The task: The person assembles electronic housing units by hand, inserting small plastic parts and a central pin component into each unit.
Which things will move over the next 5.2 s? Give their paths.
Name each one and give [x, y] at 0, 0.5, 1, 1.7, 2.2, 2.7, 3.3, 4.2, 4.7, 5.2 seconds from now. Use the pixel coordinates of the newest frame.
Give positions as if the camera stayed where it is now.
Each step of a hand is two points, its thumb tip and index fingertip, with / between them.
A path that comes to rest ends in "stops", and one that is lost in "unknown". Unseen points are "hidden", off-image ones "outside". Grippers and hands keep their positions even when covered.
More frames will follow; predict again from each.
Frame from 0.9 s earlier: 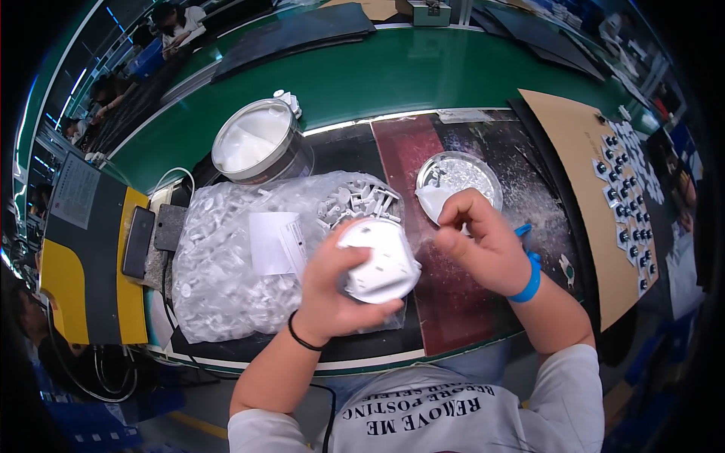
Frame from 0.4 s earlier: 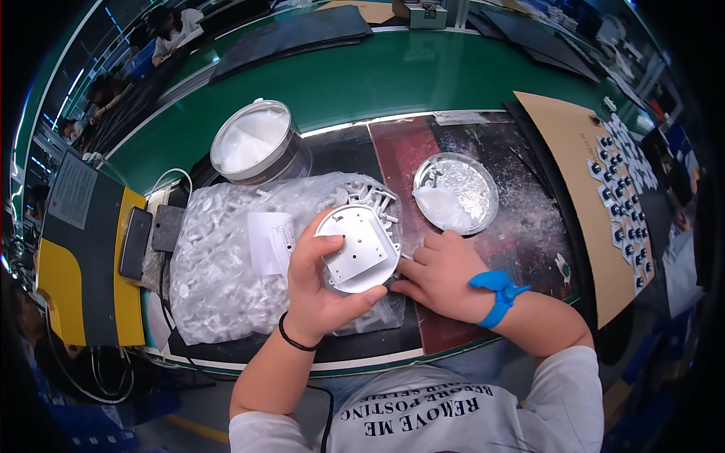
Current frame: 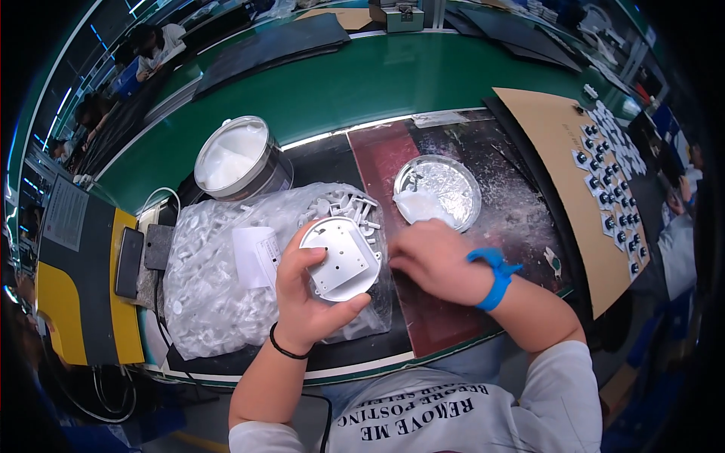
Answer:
round white plastic housing: [340, 259] [342, 263] [342, 263] [342, 262] [343, 263] [345, 265] [371, 279] [395, 291] [395, 289] [382, 276]
white plastic pin with disc head: hidden [455, 187] [448, 195] [453, 189] [444, 201] [445, 208] [436, 209] [405, 238] [399, 253] [379, 256]
right hand: [395, 268]/[395, 250] [465, 187]/[467, 181] [461, 196]/[460, 185] [463, 183]/[461, 180] [458, 205]/[456, 203] [457, 211]/[455, 207] [442, 215]/[426, 212] [405, 251]/[390, 241] [402, 264]/[391, 245] [396, 297]/[392, 228]

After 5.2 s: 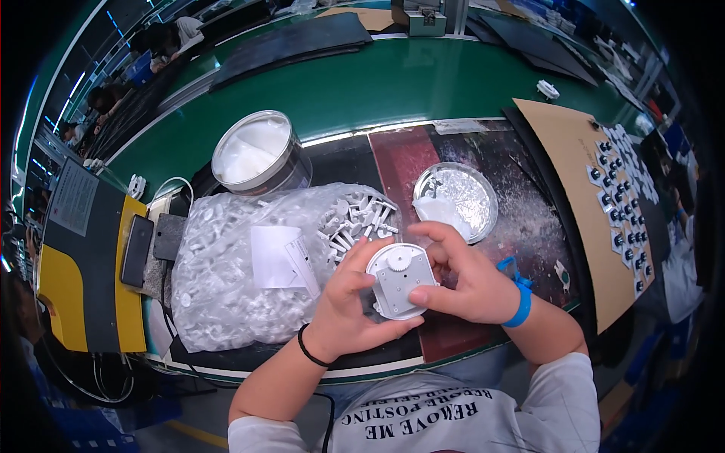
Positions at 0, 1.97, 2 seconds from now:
round white plastic housing: [401, 281] [419, 338] [418, 340]
left hand: [412, 323]/[378, 274] [414, 371]/[429, 328] [413, 375]/[440, 339]
right hand: [413, 303]/[412, 234] [436, 295]/[407, 304] [428, 315]/[396, 322]

